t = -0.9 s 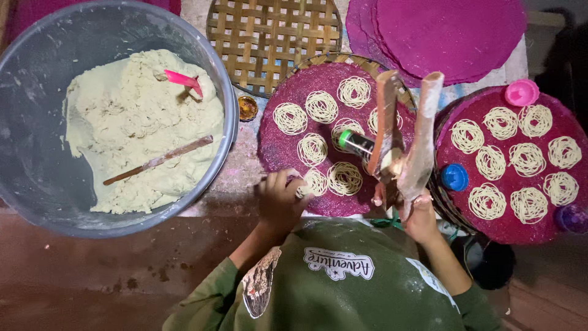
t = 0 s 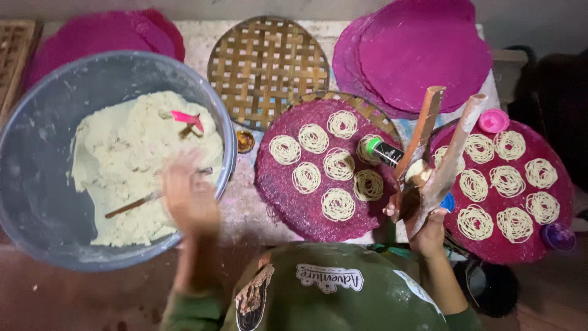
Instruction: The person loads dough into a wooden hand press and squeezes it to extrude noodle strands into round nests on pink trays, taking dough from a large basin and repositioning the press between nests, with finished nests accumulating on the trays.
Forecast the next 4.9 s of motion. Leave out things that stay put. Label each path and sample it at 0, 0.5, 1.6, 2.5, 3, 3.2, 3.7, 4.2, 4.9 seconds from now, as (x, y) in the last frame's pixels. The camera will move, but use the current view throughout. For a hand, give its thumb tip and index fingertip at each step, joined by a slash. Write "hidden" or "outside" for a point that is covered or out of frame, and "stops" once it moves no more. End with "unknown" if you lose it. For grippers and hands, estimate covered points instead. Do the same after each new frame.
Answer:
wooden hand noodle press: (424, 179) (470, 246) (427, 187) (326, 172) (324, 163) (326, 159) (344, 148) (367, 140) (301, 164)
pink mesh mat with noodle nests: (326, 170) (325, 174) (341, 159) (339, 155) (339, 155) (339, 155) (335, 156) stops
left hand: (194, 176)/(199, 149) (334, 100)/(340, 94) (310, 104)/(319, 92) (254, 140)/(273, 145) (250, 132)/(273, 137) (269, 132)/(297, 135) (279, 187)/(267, 162) (275, 173)/(274, 170) (218, 135)/(244, 145)
right hand: (446, 210)/(403, 184) (480, 281)/(455, 251) (430, 198)/(411, 195) (356, 179)/(366, 197) (355, 173)/(360, 183) (355, 172)/(354, 181) (372, 167)/(361, 171) (401, 163)/(380, 185) (335, 165)/(343, 178)

